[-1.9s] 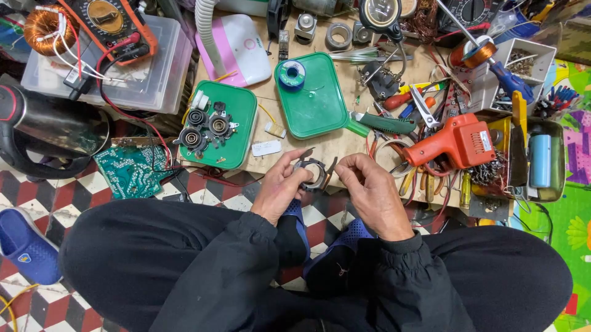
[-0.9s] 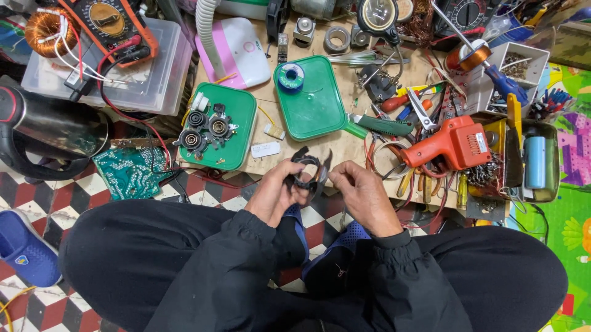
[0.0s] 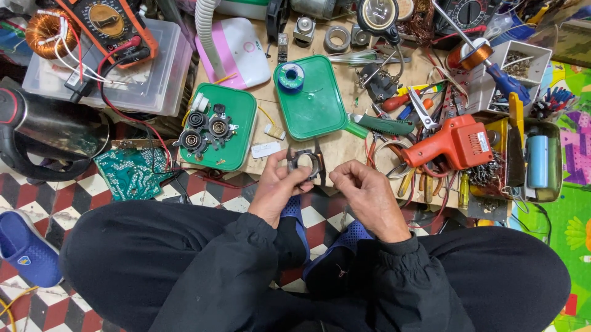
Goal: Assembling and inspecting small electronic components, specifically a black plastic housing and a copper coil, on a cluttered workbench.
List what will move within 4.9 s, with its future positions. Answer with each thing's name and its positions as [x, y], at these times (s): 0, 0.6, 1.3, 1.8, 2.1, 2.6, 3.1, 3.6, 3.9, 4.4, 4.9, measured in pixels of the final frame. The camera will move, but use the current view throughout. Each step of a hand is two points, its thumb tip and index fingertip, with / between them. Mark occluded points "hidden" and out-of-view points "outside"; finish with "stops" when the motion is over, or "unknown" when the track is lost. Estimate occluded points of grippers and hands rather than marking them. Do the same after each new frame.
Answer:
black plastic coil housing with copper winding: [306, 164] [318, 180] [324, 183] [309, 155] [309, 157] [310, 161] [322, 183] [321, 185] [313, 169] [315, 165] [307, 161]
left hand: [307, 168]/[293, 155] [311, 191]/[321, 162] [314, 194]/[323, 164] [304, 163]/[303, 157] [298, 155]/[309, 160] [306, 160]/[300, 159] [322, 187]/[319, 165] [313, 181]/[321, 170] [305, 167]/[318, 170] [301, 157]/[314, 173] [300, 156]/[311, 163]
right hand: [334, 178]/[332, 182] [346, 171]/[345, 174] [351, 173]/[347, 176] [345, 172]/[341, 175] [343, 176]/[341, 179] [344, 176]/[342, 180] [348, 168]/[345, 171] [350, 167]/[348, 172] [345, 174]/[342, 178] [342, 176]/[339, 180] [340, 176]/[339, 181]

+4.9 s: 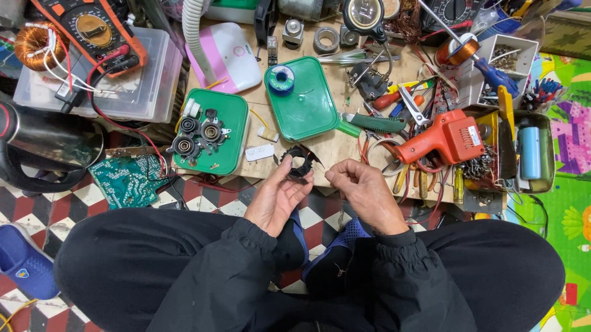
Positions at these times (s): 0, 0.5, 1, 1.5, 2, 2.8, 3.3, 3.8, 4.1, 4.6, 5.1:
black plastic coil housing with copper winding: [296, 162] [305, 167] [313, 171] [323, 177] [331, 177] stops
left hand: [288, 158]/[301, 165] [307, 170]/[295, 165] [314, 175]/[301, 163] [321, 173]/[316, 164] [328, 168]/[321, 159] [328, 162]/[326, 152] [332, 166]/[327, 156] [335, 170]/[330, 155] [332, 166]/[327, 152] stops
right hand: [329, 176]/[328, 181] [333, 169]/[332, 175] [337, 168]/[337, 171] [367, 153]/[368, 161] [376, 144]/[379, 147] [376, 144]/[376, 147] [380, 137]/[382, 140] [384, 131]/[387, 135] [391, 132]/[394, 136] [378, 137]/[380, 139] [397, 127]/[399, 132]

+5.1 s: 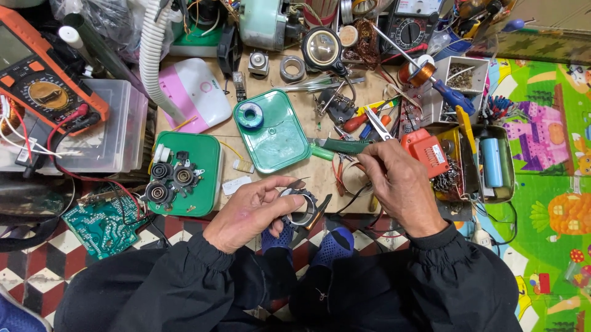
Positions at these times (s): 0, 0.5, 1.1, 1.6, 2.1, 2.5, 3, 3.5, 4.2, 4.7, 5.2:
black plastic coil housing with copper winding: [301, 207] [299, 207] [278, 175] [285, 177] [303, 205] [305, 208] [288, 191] [287, 187] [286, 190] [296, 212] [286, 199]
left hand: [299, 202]/[297, 186] [297, 202]/[297, 183] [262, 179]/[272, 170] [277, 183]/[274, 165] [298, 203]/[295, 189] [295, 204]/[300, 196] [278, 193]/[301, 194] [283, 193]/[298, 195] [294, 193]/[272, 178] [294, 206]/[288, 196] [278, 192]/[288, 195]
right hand: [360, 155]/[364, 159] [350, 167]/[348, 172] [309, 221]/[310, 223] [322, 227]/[319, 226] [328, 182]/[325, 183] [329, 181]/[330, 184] [322, 201]/[320, 206] [309, 209]/[305, 211] [322, 206]/[318, 210] [324, 191]/[324, 193] [317, 205]/[317, 208]

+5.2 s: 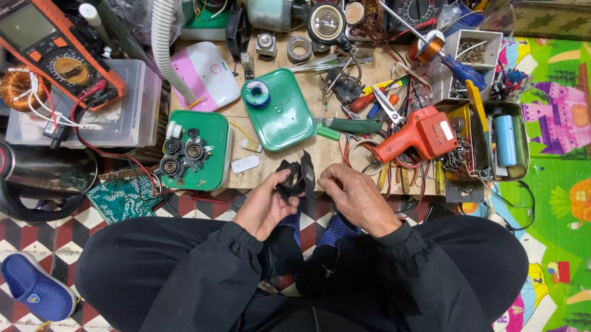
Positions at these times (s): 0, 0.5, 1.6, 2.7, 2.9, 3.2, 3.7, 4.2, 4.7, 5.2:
black plastic coil housing with copper winding: [295, 179] [293, 170] [307, 195] [294, 172] [301, 182] [309, 195] [298, 176] [291, 167] [307, 191] [309, 196]
left hand: [288, 171]/[298, 177] [286, 166]/[294, 173] [306, 190]/[304, 180] [292, 172]/[281, 168] [304, 183]/[290, 173] [306, 189]/[301, 184] [291, 168]/[295, 179] [286, 164]/[284, 167] [305, 180]/[302, 179] [300, 183]/[306, 185]
right hand: [325, 183]/[325, 186] [322, 185]/[321, 188] [336, 169]/[335, 173] [327, 187]/[324, 191] [332, 182]/[329, 185] [335, 172]/[334, 176] [330, 179]/[329, 183] [325, 183]/[322, 186] [329, 169]/[328, 172] [333, 168]/[335, 173]

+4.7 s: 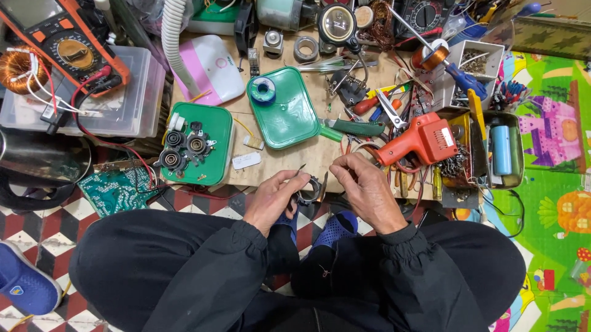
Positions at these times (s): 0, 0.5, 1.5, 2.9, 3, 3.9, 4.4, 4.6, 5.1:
black plastic coil housing with copper winding: [308, 188] [311, 193] [297, 172] [294, 164] [296, 165] [309, 189] [294, 167] [298, 171] [312, 193]
left hand: [307, 177]/[304, 176] [303, 180]/[308, 182] [296, 169]/[288, 167] [287, 165]/[286, 164] [291, 166]/[286, 166] [297, 177]/[304, 181] [286, 166]/[286, 168] [296, 170]/[290, 167] [303, 183]/[307, 183]
right hand: [334, 167]/[332, 170] [337, 166]/[338, 171] [331, 182]/[327, 187] [326, 187]/[324, 192] [330, 184]/[325, 188] [337, 176]/[335, 180] [326, 191]/[326, 198] [331, 185]/[327, 191] [337, 174]/[335, 180]

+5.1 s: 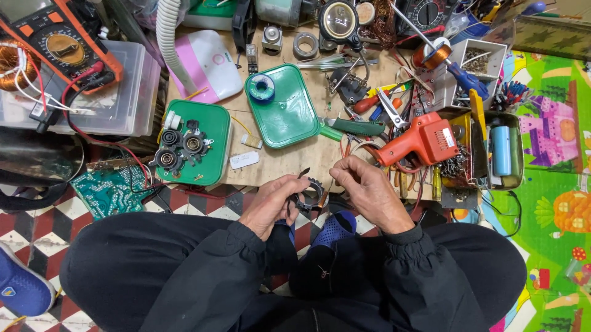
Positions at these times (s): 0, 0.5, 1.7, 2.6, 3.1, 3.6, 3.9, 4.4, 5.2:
black plastic coil housing with copper winding: [309, 193] [295, 171] [306, 186] [310, 197] [304, 190] [291, 165] [290, 162] [299, 176] [298, 183]
left hand: [301, 183]/[305, 182] [286, 165]/[294, 171] [295, 176]/[302, 180] [307, 188]/[301, 183] [285, 176]/[297, 186] [279, 157]/[288, 165] [279, 159]/[285, 159] [298, 172]/[291, 164] [286, 170]/[292, 175]
right hand: [335, 174]/[333, 180] [325, 187]/[325, 195] [333, 173]/[332, 177] [330, 179]/[328, 181] [331, 184]/[331, 188] [321, 187]/[319, 191] [320, 187]/[319, 192] [328, 178]/[325, 183] [334, 176]/[334, 180]

